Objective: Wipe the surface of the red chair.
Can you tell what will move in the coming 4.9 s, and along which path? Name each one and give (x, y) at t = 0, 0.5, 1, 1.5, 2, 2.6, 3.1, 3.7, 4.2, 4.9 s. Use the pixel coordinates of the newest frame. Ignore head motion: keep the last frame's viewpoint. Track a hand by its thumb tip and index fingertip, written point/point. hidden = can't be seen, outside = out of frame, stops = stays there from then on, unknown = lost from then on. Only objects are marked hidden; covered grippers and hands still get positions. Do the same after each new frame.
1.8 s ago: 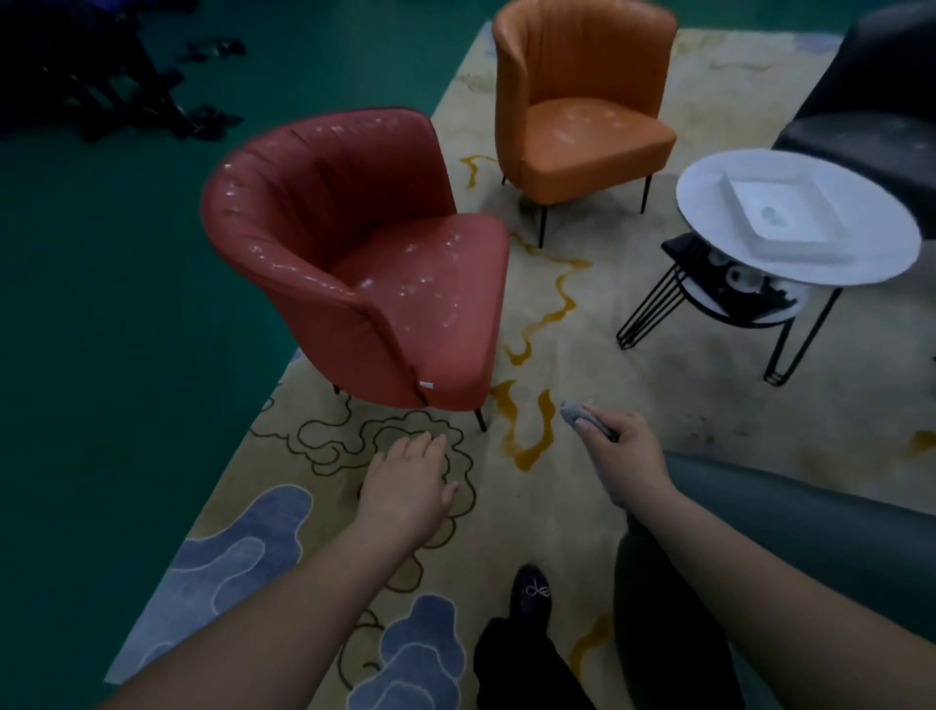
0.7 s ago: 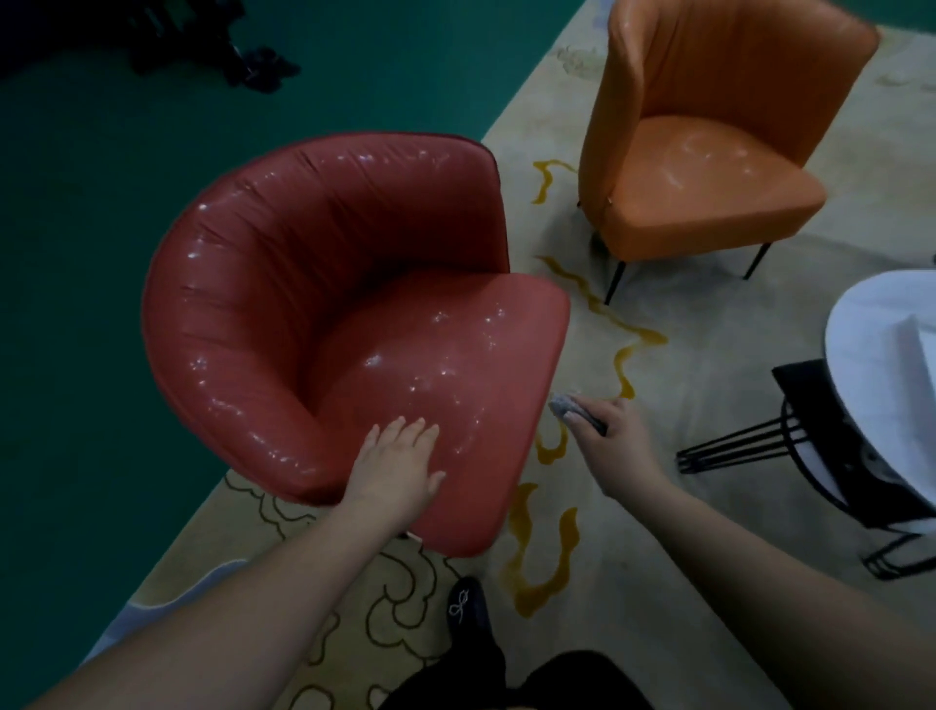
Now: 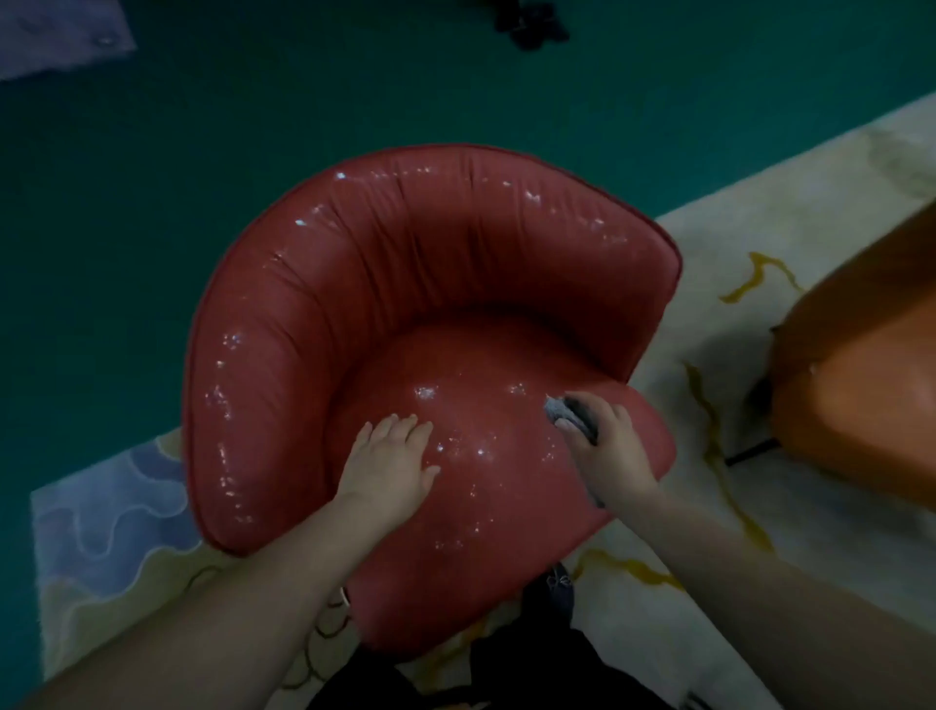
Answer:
small gray cloth: (566, 416) (538, 358) (465, 363) (415, 387) (427, 401) (430, 392) (461, 401) (480, 344) (458, 332) (508, 356)
left hand: (438, 457)/(427, 411) (424, 426)/(398, 393) (398, 414)/(390, 384) (398, 419)/(379, 393) (398, 417)/(381, 391) (404, 414)/(388, 389) (430, 397)/(417, 371) (438, 382)/(427, 357) (441, 379)/(429, 351) (460, 384)/(451, 356)
right hand: (559, 419)/(566, 393) (535, 363)/(532, 342) (463, 370)/(458, 348) (420, 391)/(409, 369) (434, 400)/(420, 384) (439, 395)/(426, 376) (469, 403)/(454, 385) (482, 347)/(480, 330) (464, 332)/(456, 317) (515, 362)/(509, 340)

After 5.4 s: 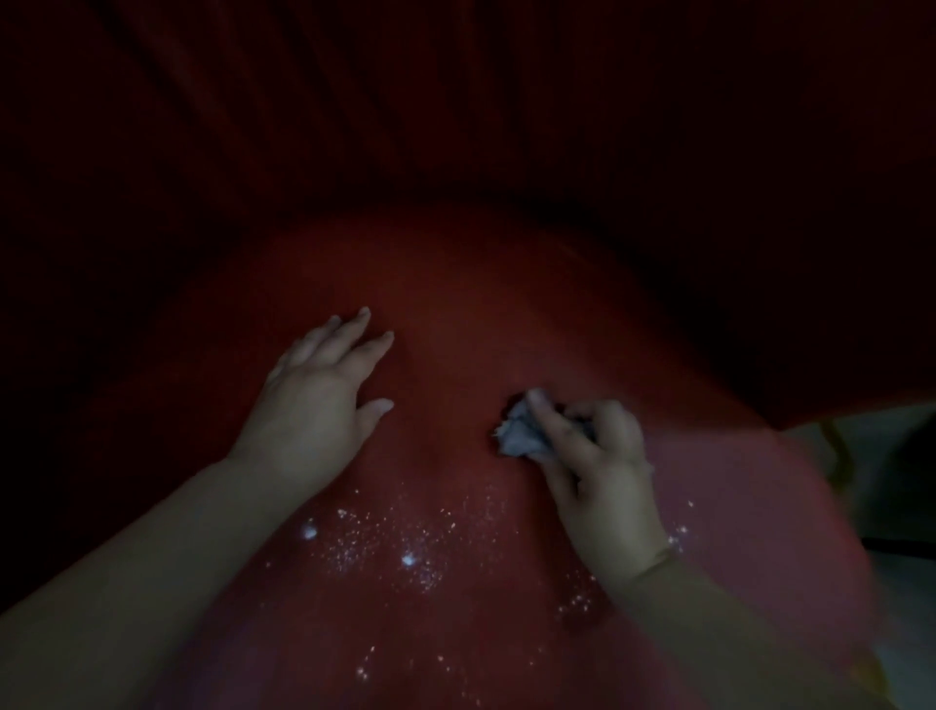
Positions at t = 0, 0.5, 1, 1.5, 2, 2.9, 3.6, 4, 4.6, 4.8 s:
small gray cloth: (525, 430) (440, 440) (599, 282) (481, 266) (395, 387) (294, 476) (226, 575) (196, 611) (172, 547) (179, 639)
left hand: (392, 400)/(390, 323) (338, 434)/(328, 358) (388, 402)/(381, 330) (394, 402)/(392, 323) (306, 414)/(314, 348) (146, 586)/(138, 504) (108, 646)/(92, 566) (105, 658)/(81, 578) (98, 691)/(61, 611) outside/(63, 636)
right hand: (537, 441)/(534, 394) (454, 445)/(436, 397) (598, 287)/(633, 255) (494, 273)/(484, 245) (415, 388)/(389, 353) (316, 477)/(288, 434) (253, 566)/(213, 527) (218, 592)/(165, 571) (195, 539)/(152, 500) (203, 618)/(145, 604)

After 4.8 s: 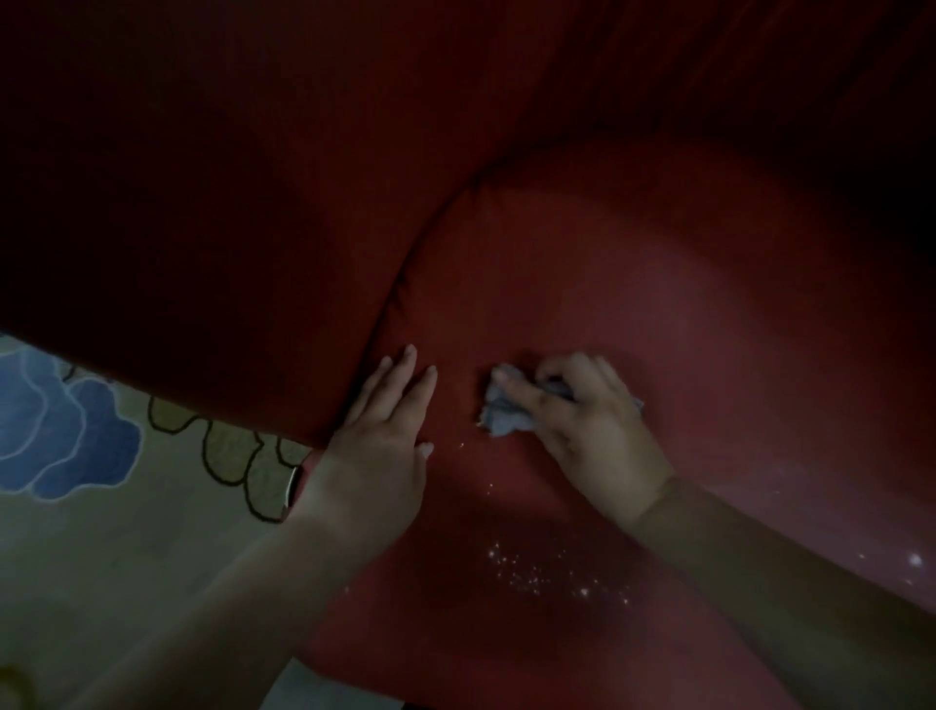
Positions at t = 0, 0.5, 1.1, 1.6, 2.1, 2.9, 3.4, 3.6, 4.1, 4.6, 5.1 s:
small gray cloth: (512, 405) (518, 404) (486, 484) (501, 549) (562, 557) (670, 521) (705, 447) (715, 565) (806, 513) (861, 487) (864, 509)
left hand: (434, 433)/(435, 351) (405, 484)/(399, 404) (434, 532)/(419, 443) (423, 575)/(407, 489) (424, 577)/(405, 496) (526, 555)/(497, 474) (578, 557)/(554, 471) (616, 552)/(592, 464) (686, 538)/(675, 450) (705, 528)/(697, 445) (749, 527)/(745, 442)
right hand: (530, 402)/(506, 364) (534, 407)/(513, 367) (508, 482)/(473, 450) (521, 541)/(476, 519) (576, 551)/(538, 530) (678, 519)/(665, 484) (719, 462)/(713, 418) (731, 572)/(708, 538) (817, 515)/(802, 477) (866, 499)/(872, 457) (873, 521)/(877, 478)

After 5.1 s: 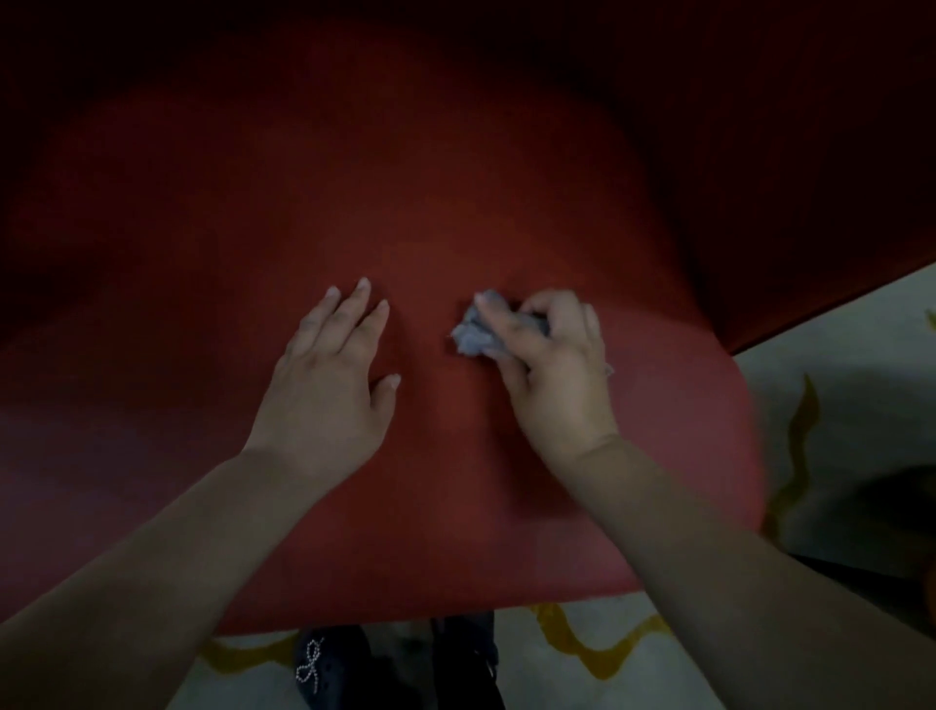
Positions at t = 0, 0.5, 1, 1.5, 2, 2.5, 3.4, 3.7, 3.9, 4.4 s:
small gray cloth: (484, 329) (493, 362) (503, 400) (501, 418) (433, 415) (370, 372) hidden hidden hidden hidden
left hand: (393, 375)/(378, 296) (396, 377)/(383, 302) (376, 384)/(368, 307) (332, 433)/(325, 352) (269, 474)/(273, 393) (246, 488)/(243, 404) unknown
right hand: (497, 340)/(484, 296) (509, 365)/(489, 326) (517, 406)/(495, 366) (515, 430)/(495, 385) (445, 435)/(454, 384) (388, 389)/(383, 339) unknown

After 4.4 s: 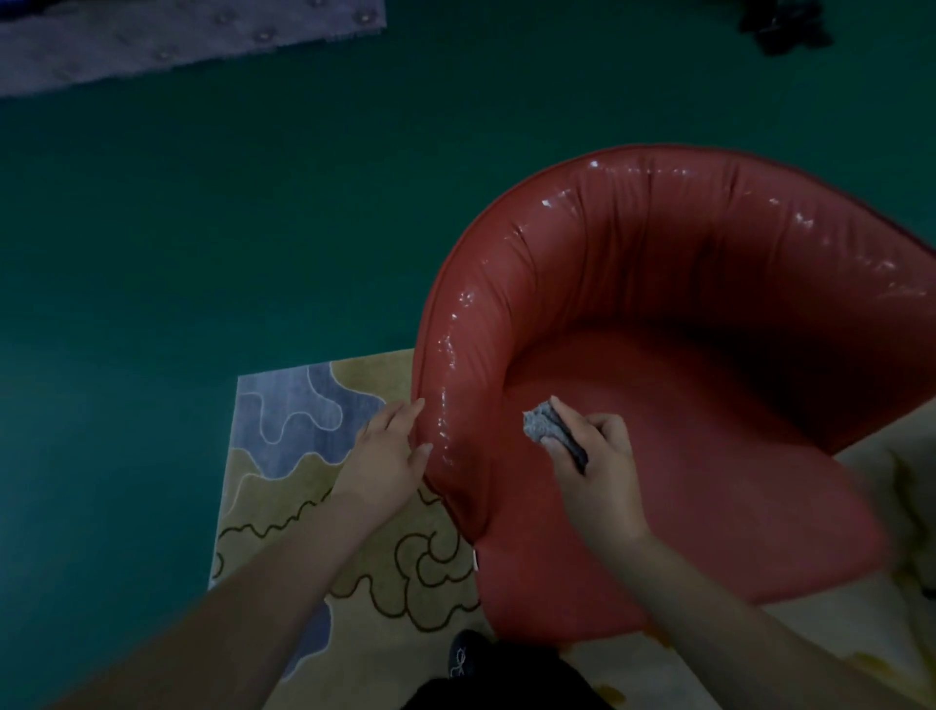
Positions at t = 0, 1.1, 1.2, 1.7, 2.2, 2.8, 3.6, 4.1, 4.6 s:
small gray cloth: (550, 429) (452, 408) (484, 406) (439, 394) (464, 369) (444, 352) (438, 333) (452, 298) (481, 282)
left hand: (427, 438)/(417, 392) (421, 420)/(428, 346) (424, 417)/(432, 344) (420, 413)/(429, 340) (420, 412)/(422, 328) (425, 389)/(426, 312) (426, 356)/(430, 282) (432, 332)/(442, 256) (434, 314)/(448, 250)
right hand: (547, 440)/(554, 398) (453, 416)/(474, 388) (480, 414)/(504, 393) (442, 403)/(461, 373) (466, 376)/(483, 347) (448, 363)/(449, 331) (442, 341)/(443, 312) (457, 309)/(464, 277) (482, 291)/(495, 263)

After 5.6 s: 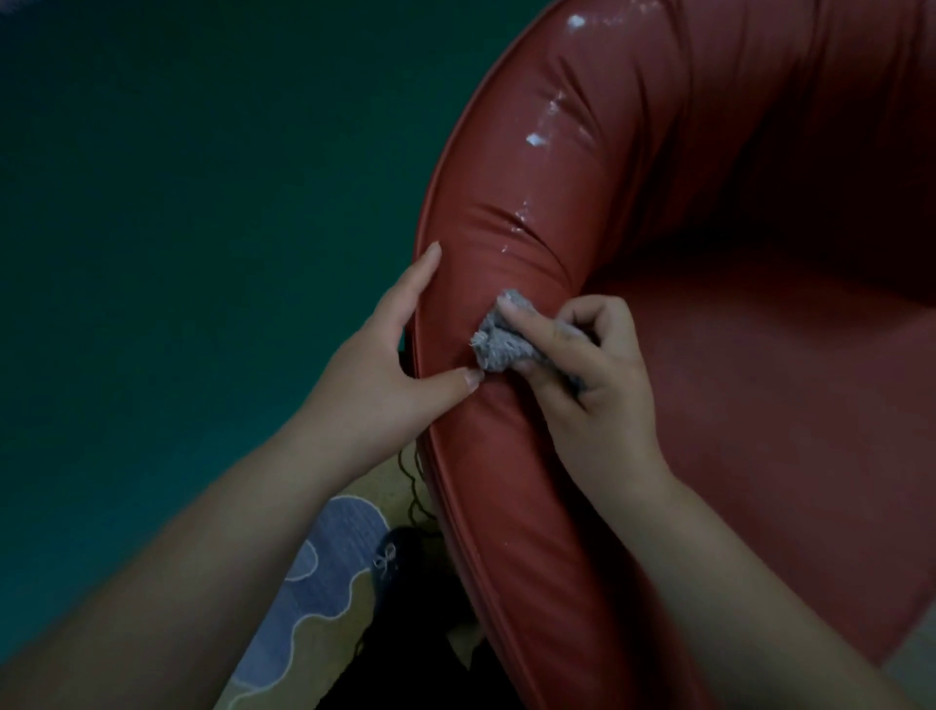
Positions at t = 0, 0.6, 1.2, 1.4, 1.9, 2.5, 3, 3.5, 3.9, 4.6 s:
small gray cloth: (507, 337) (521, 191) (535, 236) (551, 236) (518, 229) (567, 249) (526, 240) (528, 245) (527, 252) (564, 269)
left hand: (485, 378)/(446, 233) (478, 306)/(454, 157) (481, 267)/(456, 143) (503, 248)/(470, 114) (495, 266)/(470, 119) (491, 266)/(468, 122) (494, 263)/(467, 117) stops
right hand: (516, 357)/(513, 292) (529, 208)/(540, 144) (536, 255)/(549, 194) (555, 254)/(565, 193) (527, 239)/(528, 185) (576, 262)/(573, 214) (545, 252)/(526, 219) (538, 254)/(522, 222) (537, 249)/(516, 226) (576, 258)/(548, 243)

